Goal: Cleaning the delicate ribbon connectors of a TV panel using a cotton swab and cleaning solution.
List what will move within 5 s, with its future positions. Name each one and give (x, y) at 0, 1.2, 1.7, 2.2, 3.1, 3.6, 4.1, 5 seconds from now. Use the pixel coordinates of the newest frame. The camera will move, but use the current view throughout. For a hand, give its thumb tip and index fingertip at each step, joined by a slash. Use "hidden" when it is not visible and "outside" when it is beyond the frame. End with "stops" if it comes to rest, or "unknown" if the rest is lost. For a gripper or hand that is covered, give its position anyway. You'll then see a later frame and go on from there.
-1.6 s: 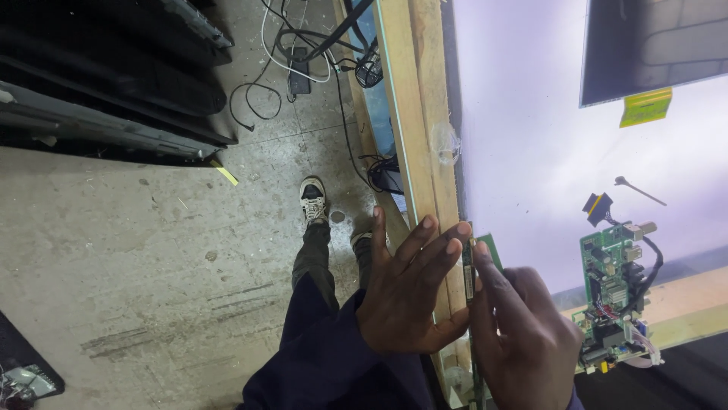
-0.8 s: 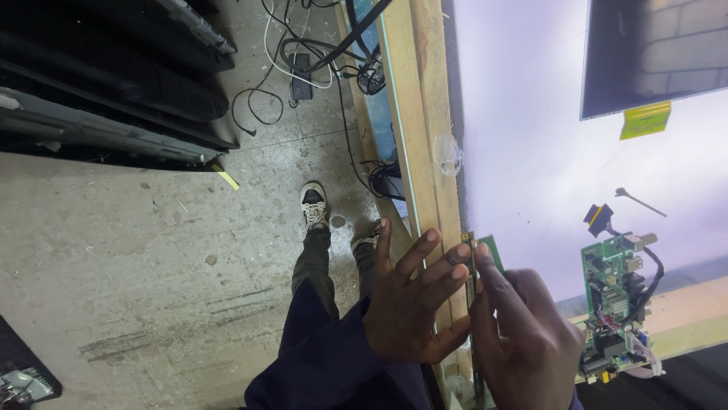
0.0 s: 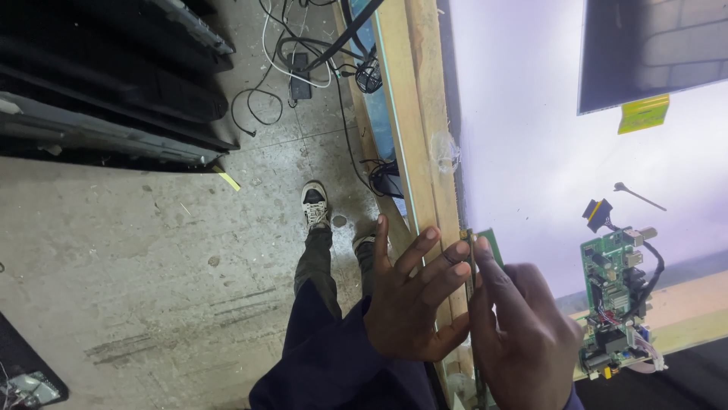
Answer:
short green circuit board piece: (496, 290) (499, 294) (501, 308) (500, 306) (500, 296) (499, 293) (500, 297) (496, 284)
right hand: (481, 275)/(478, 243) (484, 280)/(482, 248) (487, 292)/(484, 262) (489, 290)/(484, 260) (487, 282)/(485, 250) (491, 285)/(485, 249) (491, 287)/(484, 253) (484, 269)/(479, 236)

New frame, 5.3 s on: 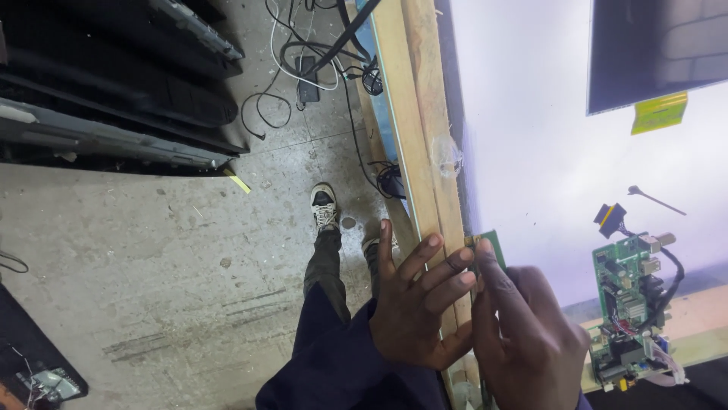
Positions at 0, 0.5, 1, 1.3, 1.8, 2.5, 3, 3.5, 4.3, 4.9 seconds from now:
short green circuit board piece: (499, 293) (501, 301) (503, 309) (504, 326) (508, 334) (515, 326) (508, 384) (450, 406) (505, 344) (503, 334)
left hand: (479, 317)/(471, 276) (479, 315)/(473, 278) (480, 313)/(472, 278) (482, 318)/(472, 278) (485, 319)/(473, 279) (486, 322)/(474, 279) (464, 346)/(472, 304) (389, 383)/(394, 388) (476, 323)/(470, 258) (481, 315)/(473, 248)
right hand: (489, 279)/(482, 244) (487, 292)/(482, 256) (491, 295)/(486, 260) (490, 312)/(487, 278) (489, 322)/(490, 288) (477, 326)/(504, 287) (506, 369)/(503, 335) (441, 405)/(446, 371) (499, 329)/(498, 290) (490, 313)/(487, 290)

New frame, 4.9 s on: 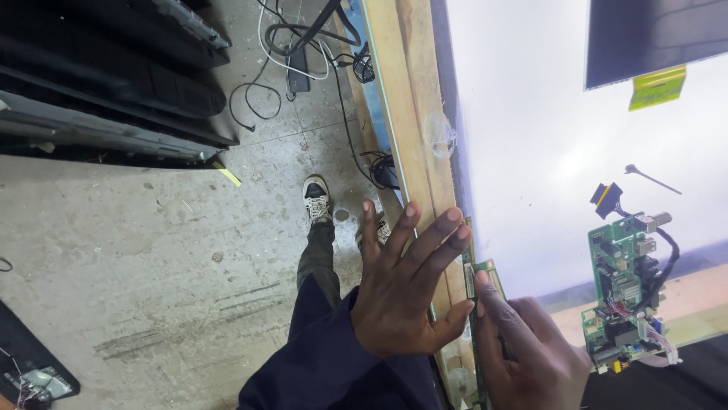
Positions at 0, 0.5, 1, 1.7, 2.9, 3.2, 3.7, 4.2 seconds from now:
short green circuit board piece: (498, 319) (500, 318) (498, 308) (498, 305) (501, 289) (502, 287) (504, 300) (504, 297)
right hand: (484, 298)/(481, 275) (488, 302)/(481, 273) (478, 295)/(484, 265) (481, 288)/(482, 263) (487, 275)/(483, 247) (492, 274)/(483, 241) (492, 285)/(483, 255) (489, 284)/(483, 252)

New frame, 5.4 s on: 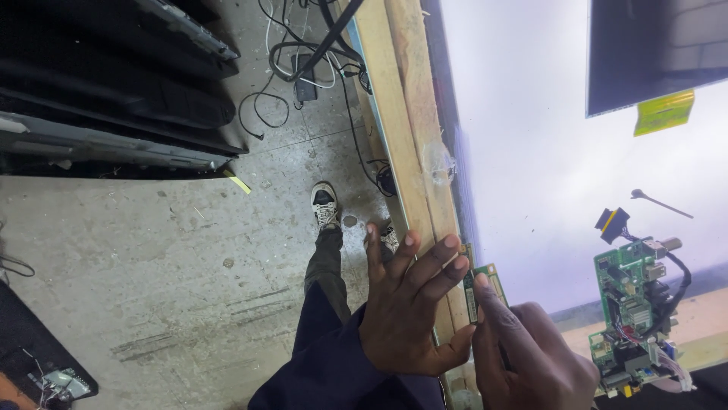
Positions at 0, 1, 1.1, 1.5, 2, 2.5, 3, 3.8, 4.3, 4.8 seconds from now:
short green circuit board piece: (500, 322) (496, 310) (496, 310) (499, 314) (505, 330) (506, 341) (500, 324) (500, 316) (498, 306) (500, 312)
right hand: (490, 310)/(479, 278) (486, 288)/(475, 264) (488, 292)/(477, 264) (485, 294)/(479, 268) (485, 315)/(483, 283) (490, 329)/(486, 298) (490, 310)/(482, 279) (487, 299)/(480, 270) stops

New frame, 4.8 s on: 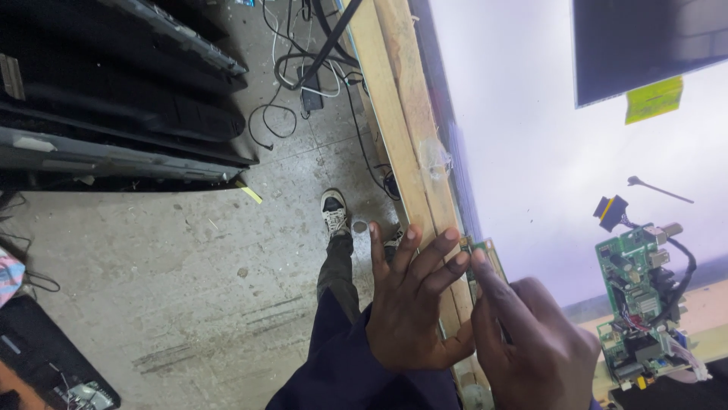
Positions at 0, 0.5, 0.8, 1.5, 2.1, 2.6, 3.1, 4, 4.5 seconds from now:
short green circuit board piece: (499, 300) (503, 306) (505, 313) (504, 325) (556, 362) outside (525, 404) (518, 384) (515, 373)
long narrow green circuit board strip: (482, 352) (484, 352) (485, 354) (484, 358) (496, 369) (493, 336) (485, 325) stops
left hand: (483, 312)/(464, 255) (482, 316)/(464, 258) (483, 316)/(464, 258) (483, 323)/(466, 261) (485, 321)/(471, 262) (498, 361)/(481, 299) (500, 366)/(481, 296) (496, 362)/(480, 296) (495, 363)/(480, 297)
right hand: (487, 285)/(478, 254) (490, 288)/(482, 262) (494, 296)/(484, 270) (491, 306)/(482, 282) (538, 344)/(537, 319) (526, 399)/(520, 371) (513, 385)/(504, 360) (504, 365)/(500, 342) (502, 353)/(495, 334)

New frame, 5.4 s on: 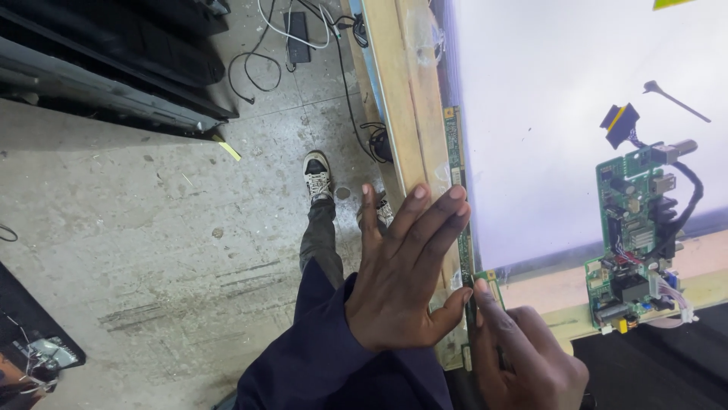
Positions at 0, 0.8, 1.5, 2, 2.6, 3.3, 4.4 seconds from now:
short green circuit board piece: (498, 327) (497, 323) (527, 368) (524, 379) (522, 363) (523, 364) outside
long narrow green circuit board strip: (464, 240) (464, 241) (467, 208) (457, 198) (457, 197) (455, 196) (488, 251)
left hand: (472, 288)/(464, 210) (475, 286)/(465, 210) (474, 259)/(466, 188) (494, 325)/(480, 244) (497, 326)/(480, 244) (494, 324)/(479, 244) (515, 363)/(514, 285)
right hand: (481, 310)/(479, 281) (485, 302)/(482, 277) (510, 351)/(506, 325) (513, 367)/(504, 333) (503, 344)/(501, 319) (503, 346)/(500, 320) (500, 406)/(540, 365)

